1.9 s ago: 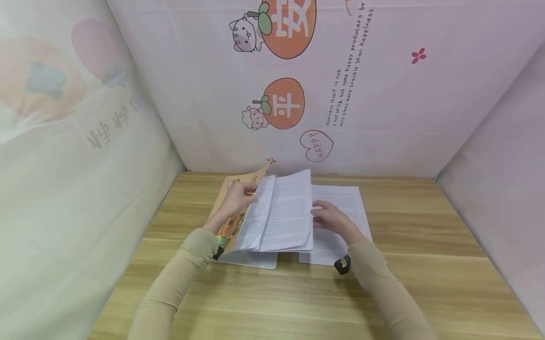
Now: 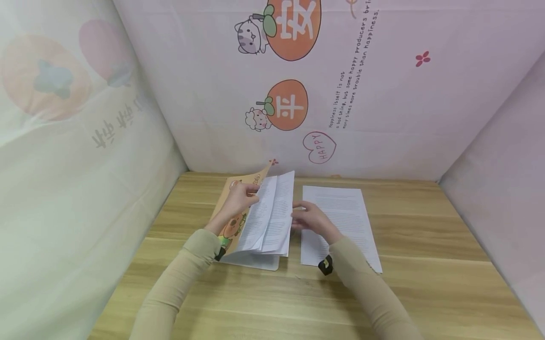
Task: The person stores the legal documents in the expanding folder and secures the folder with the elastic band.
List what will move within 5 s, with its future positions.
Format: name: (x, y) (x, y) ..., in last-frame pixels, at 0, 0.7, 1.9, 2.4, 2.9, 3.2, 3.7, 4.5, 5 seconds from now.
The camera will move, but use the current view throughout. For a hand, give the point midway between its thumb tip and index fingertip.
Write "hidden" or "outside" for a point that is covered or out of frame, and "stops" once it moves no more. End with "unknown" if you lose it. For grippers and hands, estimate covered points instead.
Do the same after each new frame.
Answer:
right hand: (296, 211) (288, 210) (280, 209) (277, 209) (281, 209) (288, 208) (310, 211) (344, 218) (358, 220)

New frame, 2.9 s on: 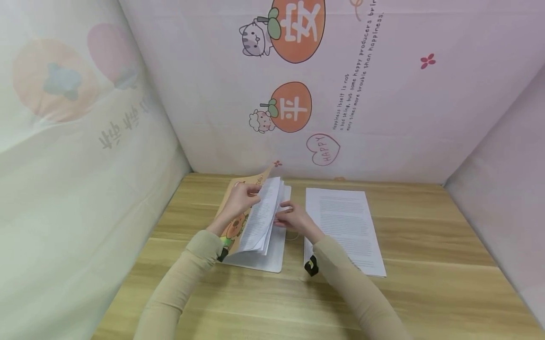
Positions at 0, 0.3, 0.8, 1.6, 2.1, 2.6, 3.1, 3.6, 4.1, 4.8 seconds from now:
right hand: (284, 211) (291, 210) (314, 212) (347, 220) (361, 223) (371, 224) (376, 226) (375, 228) stops

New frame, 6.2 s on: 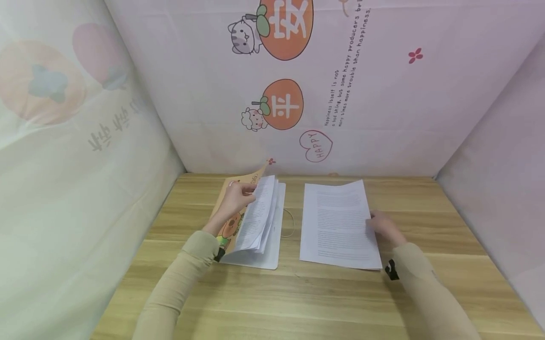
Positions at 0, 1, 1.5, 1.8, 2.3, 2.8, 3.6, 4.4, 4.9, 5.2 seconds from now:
stack of white printed documents: (338, 224) (338, 216) (328, 213) (323, 213) (315, 213) (307, 213) (307, 215) (304, 213) (301, 213) (295, 214)
right hand: (375, 220) (373, 216) (363, 217) (357, 217) (350, 218) (343, 218) (341, 218) (339, 218) (337, 215) (331, 213)

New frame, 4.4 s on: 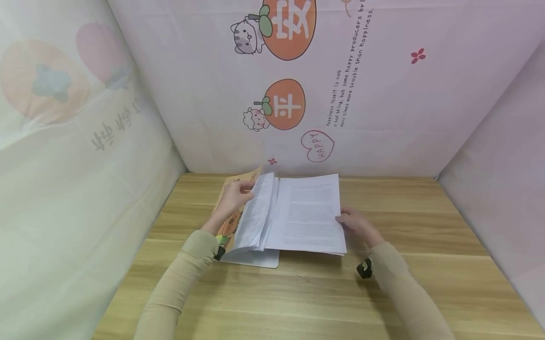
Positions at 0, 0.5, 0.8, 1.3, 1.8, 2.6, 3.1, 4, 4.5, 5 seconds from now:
stack of white printed documents: (306, 213) (303, 213) (297, 214) (294, 211) (294, 214) (292, 215) (288, 214) (282, 216) stops
right hand: (341, 218) (339, 215) (333, 214) (328, 214) (325, 217) (324, 217) (316, 214) (310, 212) (306, 210) (304, 208)

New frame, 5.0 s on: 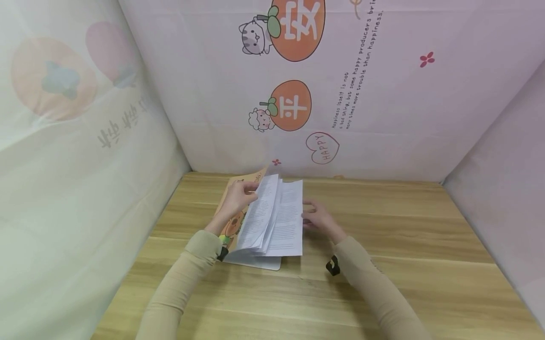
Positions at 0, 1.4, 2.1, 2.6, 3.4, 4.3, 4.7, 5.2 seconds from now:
left hand: (263, 190) (263, 190) (264, 190) (265, 191) (277, 211) (268, 220) (269, 221) (275, 223)
right hand: (308, 209) (289, 214) (287, 213) (286, 214) (306, 217) (309, 219) (306, 221) (305, 225)

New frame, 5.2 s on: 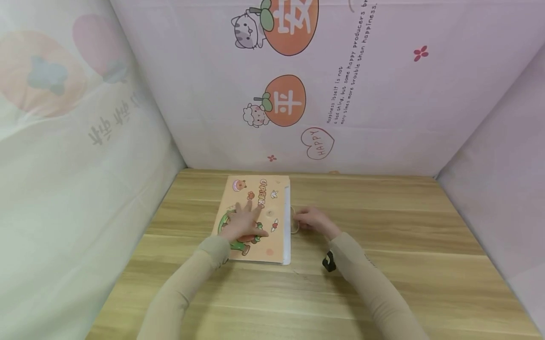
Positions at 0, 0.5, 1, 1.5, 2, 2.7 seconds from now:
orange cartoon expanding folder: (253, 217) (265, 221) (265, 221) (273, 224) stops
left hand: (270, 219) (282, 223) (279, 222) (285, 227) (288, 228) (285, 226)

